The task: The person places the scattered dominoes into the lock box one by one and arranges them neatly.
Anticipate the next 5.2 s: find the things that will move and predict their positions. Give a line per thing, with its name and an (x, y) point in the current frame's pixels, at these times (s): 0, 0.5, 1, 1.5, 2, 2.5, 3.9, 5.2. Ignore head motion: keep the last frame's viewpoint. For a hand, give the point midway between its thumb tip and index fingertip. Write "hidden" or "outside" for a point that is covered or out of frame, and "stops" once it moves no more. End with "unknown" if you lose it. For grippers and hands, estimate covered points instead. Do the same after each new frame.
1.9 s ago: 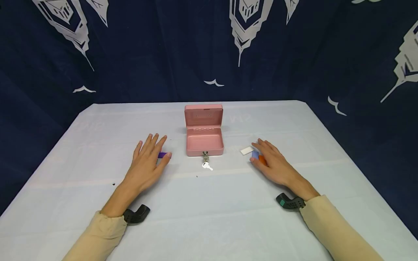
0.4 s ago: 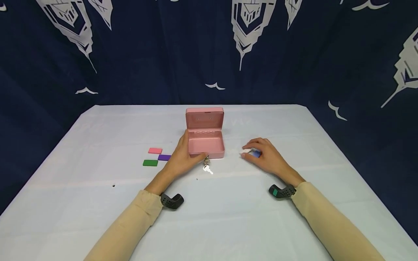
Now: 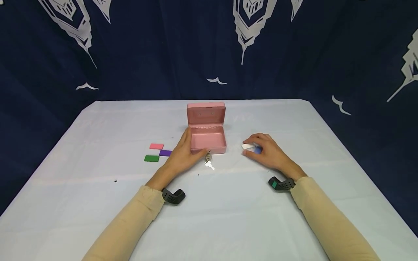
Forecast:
orange domino: (264, 156) (264, 156) (264, 152) (263, 150) (257, 145) (255, 141) (251, 144) (250, 146)
light blue domino: (258, 150) (258, 150) (253, 149) (248, 151) stops
right hand: (248, 149) (259, 152) (262, 150) (261, 149) (259, 146) (258, 142) (253, 145) (251, 147)

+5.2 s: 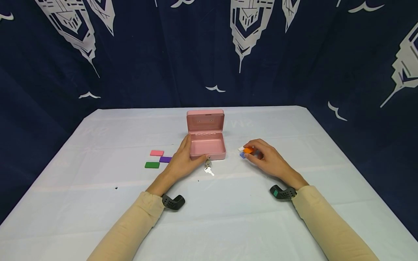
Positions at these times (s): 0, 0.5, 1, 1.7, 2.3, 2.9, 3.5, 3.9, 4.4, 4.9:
orange domino: (248, 151) (248, 151) (248, 152) (247, 152) (248, 152) (247, 151) (246, 151) (243, 151) (238, 150) (229, 149)

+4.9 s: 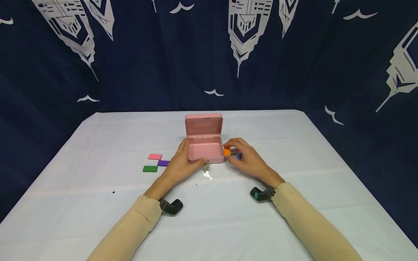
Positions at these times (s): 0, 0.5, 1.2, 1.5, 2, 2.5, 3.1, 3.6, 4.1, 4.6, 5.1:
orange domino: (227, 152) (223, 149) (209, 149) (205, 150) (201, 149) (201, 149) (201, 148) (201, 149) (199, 152) (199, 153) (196, 154)
right hand: (231, 152) (226, 149) (212, 149) (208, 150) (204, 149) (204, 149) (204, 148) (204, 149) (205, 151) (204, 152) (200, 153)

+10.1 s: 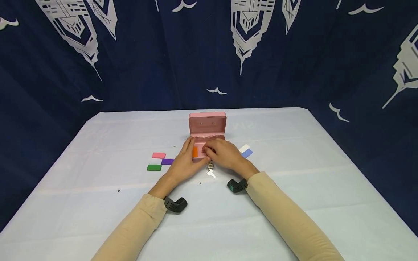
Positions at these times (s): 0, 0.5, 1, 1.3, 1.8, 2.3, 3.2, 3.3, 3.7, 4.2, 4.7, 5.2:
right hand: (209, 150) (209, 150) (209, 150) (210, 150) (209, 150) (209, 150) (210, 150) (209, 149) (210, 149) (215, 145) (226, 140) (237, 142)

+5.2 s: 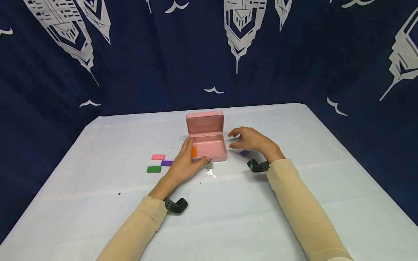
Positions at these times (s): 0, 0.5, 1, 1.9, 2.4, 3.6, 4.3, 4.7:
white domino: hidden hidden hidden hidden hidden (231, 141) (220, 139) (211, 140)
right hand: (234, 141) (239, 145) (240, 145) (234, 146) (232, 147) (231, 141) (221, 140) (212, 143)

